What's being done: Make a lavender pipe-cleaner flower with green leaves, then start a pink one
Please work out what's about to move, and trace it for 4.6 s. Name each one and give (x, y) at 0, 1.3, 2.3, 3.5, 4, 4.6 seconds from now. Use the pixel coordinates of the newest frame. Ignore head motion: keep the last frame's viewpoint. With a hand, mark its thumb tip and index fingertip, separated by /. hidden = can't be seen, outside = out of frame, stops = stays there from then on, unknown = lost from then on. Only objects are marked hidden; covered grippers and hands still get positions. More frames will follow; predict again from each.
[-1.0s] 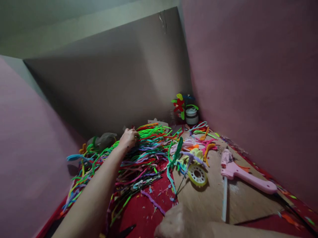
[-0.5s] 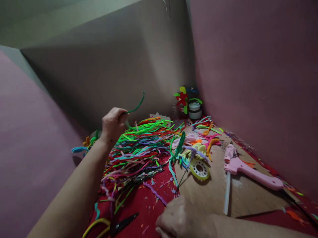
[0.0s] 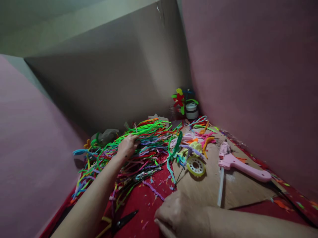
dark green pipe cleaners: hidden (167, 165) (166, 186) (165, 177) stops
left hand: (140, 141)/(141, 140) (156, 172)/(162, 166) (160, 185)/(164, 183) (165, 185)/(164, 175) (168, 189)/(165, 172) (165, 185)/(165, 179)
right hand: (160, 225)/(164, 230) (165, 159)/(164, 164) (161, 180)/(169, 178) (165, 183)/(165, 173) (166, 182)/(166, 168) (166, 184)/(165, 170)

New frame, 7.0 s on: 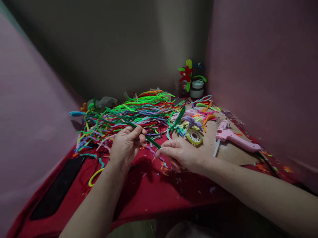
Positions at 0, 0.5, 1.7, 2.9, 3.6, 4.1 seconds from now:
dark green pipe cleaners: (151, 141) (150, 144) (159, 140) (161, 140) stops
left hand: (144, 126)/(141, 131) (143, 128)/(142, 132) (160, 135)/(158, 140) (161, 139)/(158, 141) (163, 144)/(165, 141) (160, 141)/(163, 144)
right hand: (160, 151)/(158, 159) (159, 154)/(155, 162) (161, 146)/(165, 150) (163, 146)/(167, 148) (167, 142)/(170, 144) (166, 142)/(168, 144)

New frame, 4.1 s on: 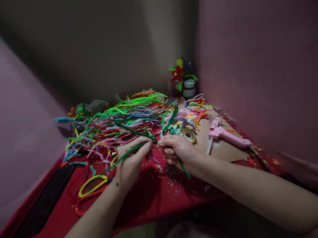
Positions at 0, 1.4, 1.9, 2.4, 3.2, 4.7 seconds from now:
dark green pipe cleaners: (155, 141) (147, 155) (150, 149) (147, 162) (148, 153) (147, 143)
left hand: (151, 144)/(155, 146) (148, 155)/(142, 159) (143, 152)/(145, 145) (145, 159)/(148, 163) (148, 156)/(145, 162) (147, 144)/(140, 150)
right hand: (158, 145)/(160, 146) (155, 158)/(157, 162) (154, 152)/(156, 157) (152, 159)/(157, 165) (153, 160)/(155, 167) (152, 147)/(151, 150)

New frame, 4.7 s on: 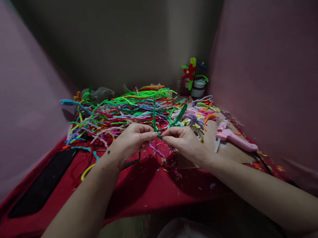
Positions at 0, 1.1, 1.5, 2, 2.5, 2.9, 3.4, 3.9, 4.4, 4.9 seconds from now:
dark green pipe cleaners: (159, 135) (164, 144) (164, 145) (166, 141) (170, 135) (177, 138) (173, 138) (170, 140) (170, 138) (169, 138)
left hand: (159, 135)/(151, 140) (162, 143)/(158, 148) (162, 136)/(159, 140) (164, 131)/(162, 136) (167, 133)/(163, 128) (176, 130)/(172, 128) (167, 125)/(165, 130) (167, 126)/(165, 132) (170, 129)/(167, 133) (169, 129)/(164, 138)
right hand: (163, 139)/(162, 141) (166, 134)/(158, 133) (170, 138)/(167, 143) (164, 136)/(168, 144) (170, 131)/(170, 137) (172, 132)/(174, 136) (167, 139)/(168, 143) (165, 140)/(164, 145) (168, 142)/(167, 147) (167, 145)/(165, 147)

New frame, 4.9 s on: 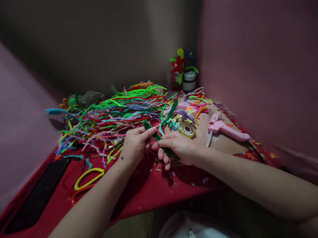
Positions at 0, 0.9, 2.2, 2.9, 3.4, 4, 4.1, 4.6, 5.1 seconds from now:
dark green pipe cleaners: (158, 138) (158, 141) (157, 141) (154, 136) (153, 134) (147, 128) (146, 127) (160, 137) (155, 129)
left hand: (158, 129)/(152, 139) (159, 131)/(152, 140) (157, 130)/(149, 138) (151, 126)/(142, 132) (146, 123)/(139, 130) (139, 119)/(135, 126) (138, 119)/(135, 122) (158, 140)/(161, 145) (154, 134)/(154, 142)
right hand: (157, 145)/(155, 148) (162, 152)/(156, 150) (157, 149)/(158, 149) (157, 145)/(157, 150) (160, 140)/(159, 146) (157, 133)/(159, 138) (158, 132)/(160, 138) (163, 140)/(165, 147) (160, 130)/(166, 134)

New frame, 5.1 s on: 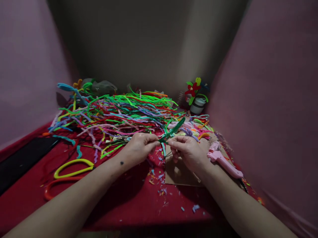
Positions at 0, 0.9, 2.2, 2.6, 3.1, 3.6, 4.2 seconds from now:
dark green pipe cleaners: (163, 139) (170, 144) (163, 136) (158, 129) (157, 132) (161, 145) (159, 147)
left hand: (160, 144)/(157, 152) (165, 147)/(167, 154) (159, 140)/(160, 136) (167, 140)/(163, 148) (166, 140)/(162, 142) (163, 136)/(160, 139) (156, 132)/(154, 135)
right hand: (169, 142)/(172, 148) (170, 143)/(172, 145) (168, 143)/(168, 150) (162, 148)/(163, 156) (161, 150)/(165, 161) (161, 156)/(165, 165) (159, 158)/(164, 168)

